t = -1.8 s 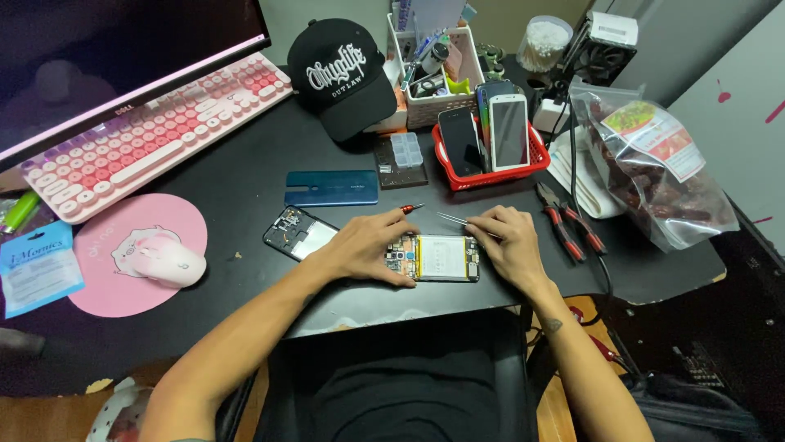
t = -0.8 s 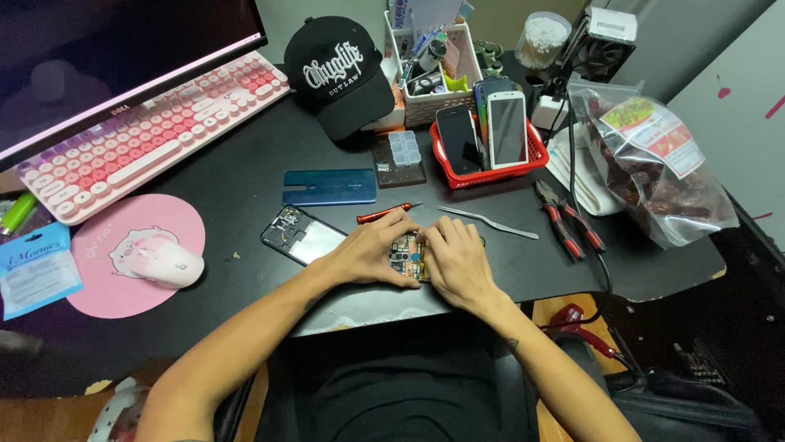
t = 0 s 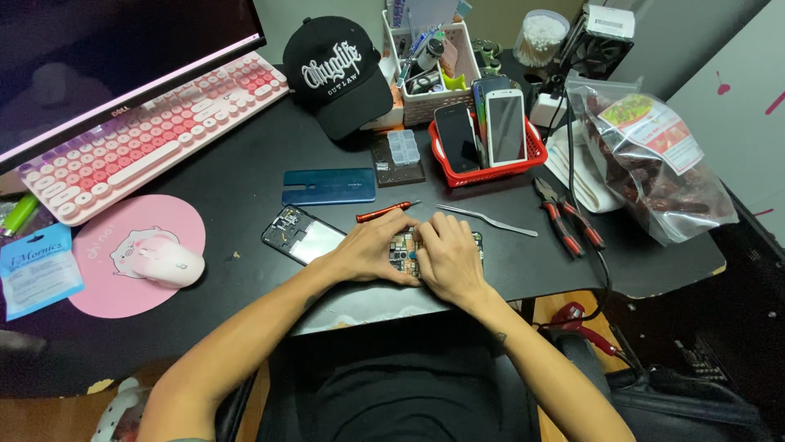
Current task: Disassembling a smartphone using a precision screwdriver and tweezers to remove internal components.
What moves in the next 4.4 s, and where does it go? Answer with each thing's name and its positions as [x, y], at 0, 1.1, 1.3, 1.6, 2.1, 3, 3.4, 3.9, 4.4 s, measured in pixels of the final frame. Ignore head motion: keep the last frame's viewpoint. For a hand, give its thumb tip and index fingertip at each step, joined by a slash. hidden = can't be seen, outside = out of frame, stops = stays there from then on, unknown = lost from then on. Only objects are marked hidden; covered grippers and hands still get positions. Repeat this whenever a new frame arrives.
white phone battery with yellow edge: hidden hidden hidden hidden hidden [439, 254] [438, 254] [439, 252] [455, 251]
left hand: [416, 287]/[424, 228] [416, 288]/[421, 229] [416, 288]/[421, 229] [417, 288]/[420, 230] [417, 288]/[421, 229] [414, 283]/[424, 222] [416, 285]/[423, 198] [418, 283]/[430, 206] [414, 279]/[422, 219]
right hand: [425, 245]/[421, 242] [424, 247]/[421, 241] [423, 248]/[423, 244] [424, 246]/[421, 241] [422, 245]/[423, 241] [427, 279]/[420, 230] [424, 278]/[417, 235] [412, 264]/[421, 239] [452, 278]/[439, 231]

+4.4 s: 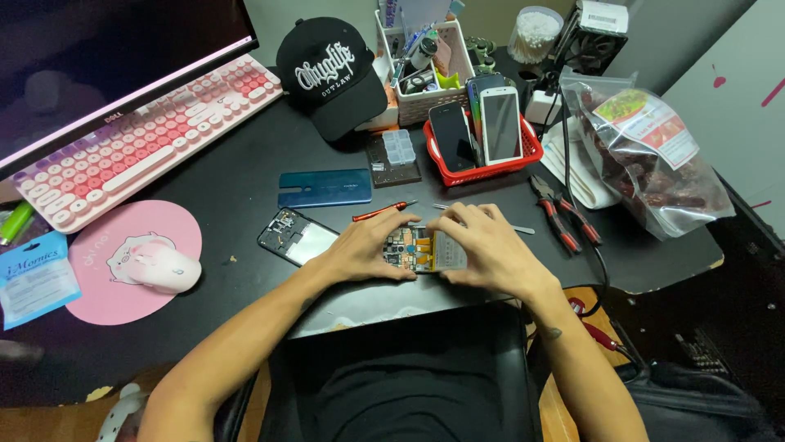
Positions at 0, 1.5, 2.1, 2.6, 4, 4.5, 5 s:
white phone battery with yellow edge: [451, 250] [522, 158] [510, 140] [496, 143] stops
left hand: [412, 279]/[419, 219] [412, 288]/[416, 231] [413, 288]/[416, 230] [414, 287]/[418, 227] [412, 288]/[423, 231] [395, 280]/[420, 222] [401, 279]/[414, 227]
right hand: [450, 278]/[436, 231] [537, 158]/[539, 157] [521, 123]/[517, 119] [459, 185]/[459, 179] [410, 263]/[409, 257] [416, 264]/[416, 260] [423, 265]/[414, 261]

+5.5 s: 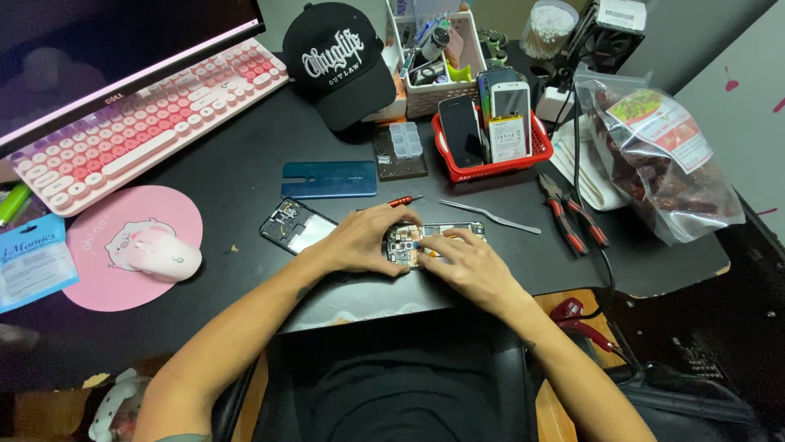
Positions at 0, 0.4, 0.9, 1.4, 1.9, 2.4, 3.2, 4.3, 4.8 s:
small fingerprint sensor flex piece: [420, 246] [419, 247] [453, 221] [480, 201] stops
left hand: [408, 275]/[421, 223] [408, 275]/[419, 224] [407, 277]/[404, 238] [407, 274]/[395, 246] [405, 276]/[396, 248] [405, 276]/[404, 243] [406, 270]/[432, 215] stops
right hand: [431, 261]/[426, 259] [427, 262]/[418, 259] [467, 214]/[463, 214] [498, 201]/[497, 204] [504, 197]/[500, 194] [461, 249]/[459, 244] [453, 266]/[451, 256] [427, 259]/[431, 256] [424, 259]/[429, 253]

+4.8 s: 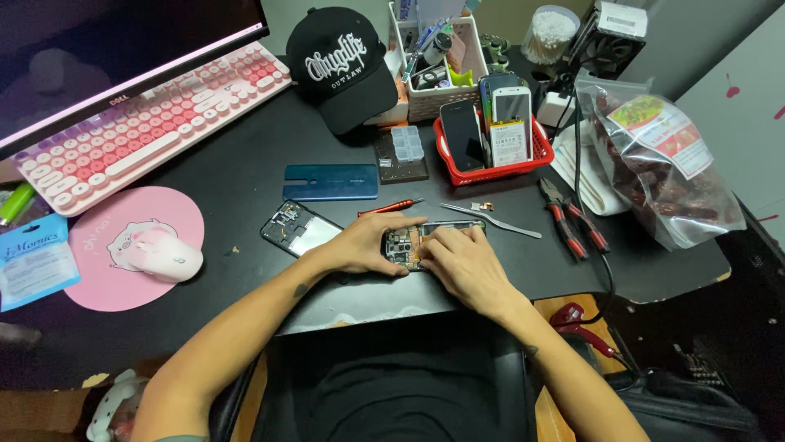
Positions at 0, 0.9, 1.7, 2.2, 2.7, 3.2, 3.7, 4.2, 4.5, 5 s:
short orange flex cable: hidden hidden hidden hidden hidden hidden hidden [457, 264] [473, 248] [508, 200]
right hand: [423, 262]/[429, 257] [430, 272]/[433, 257] [425, 274]/[431, 258] [426, 273]/[432, 260] [426, 271]/[431, 258] [422, 275]/[427, 259] [438, 282]/[437, 253] [468, 275]/[478, 270] [474, 250]/[472, 251] [513, 203]/[513, 203]

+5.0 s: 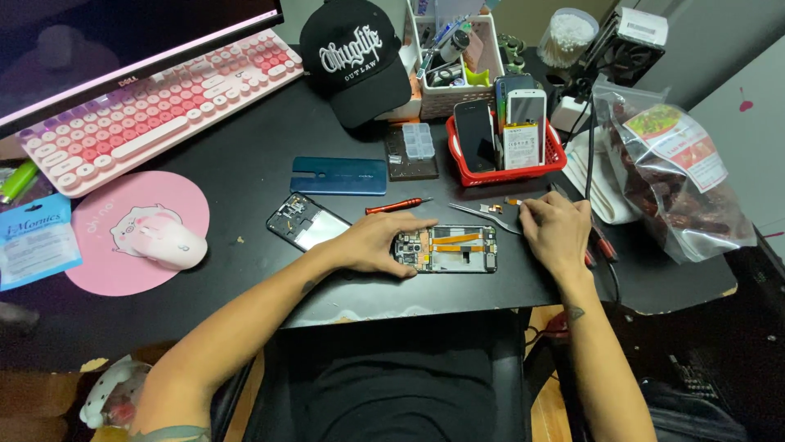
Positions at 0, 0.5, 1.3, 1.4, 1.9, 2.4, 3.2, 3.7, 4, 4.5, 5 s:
opened smartphone chassis: [445, 249] [443, 249] [445, 250] [445, 250] [445, 252] [445, 251] [444, 252] [445, 251] [445, 251] [432, 260] [424, 264]
left hand: [413, 274]/[436, 219] [412, 274]/[436, 220] [411, 271]/[443, 221] [412, 273]/[444, 222] [410, 272]/[441, 220] [410, 272]/[441, 220] [412, 274]/[445, 221] [407, 270]/[441, 218] [408, 270]/[441, 221] [398, 291]/[416, 236] [431, 302]/[441, 248]
right hand: [523, 206]/[523, 206] [480, 224]/[476, 216] [501, 240]/[493, 229] [501, 238]/[491, 228] [502, 240]/[496, 230] [504, 239]/[498, 234] [505, 237]/[499, 235] [504, 237]/[496, 235] [504, 236]/[497, 233] [479, 238]/[471, 235] [472, 233]/[469, 230]

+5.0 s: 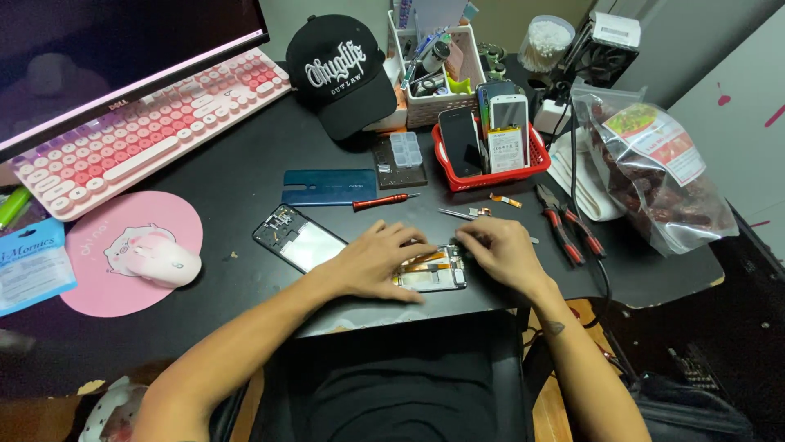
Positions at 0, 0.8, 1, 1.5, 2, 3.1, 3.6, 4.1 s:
opened smartphone chassis: [416, 269] [395, 268] stops
red precision screwdriver: [385, 200] [429, 210] [439, 213] [457, 220] [452, 221] [439, 218] [444, 214] [446, 216]
black and silver phone inner frame: [304, 243] [283, 236] stops
left hand: [424, 305]/[432, 252] [410, 299]/[419, 245] stops
right hand: [462, 236]/[459, 234] [402, 187]/[383, 161] [446, 210]/[459, 166] [458, 221]/[481, 187] [451, 224]/[469, 193] [429, 228]/[438, 188] [433, 231]/[448, 184] [426, 230]/[442, 188]

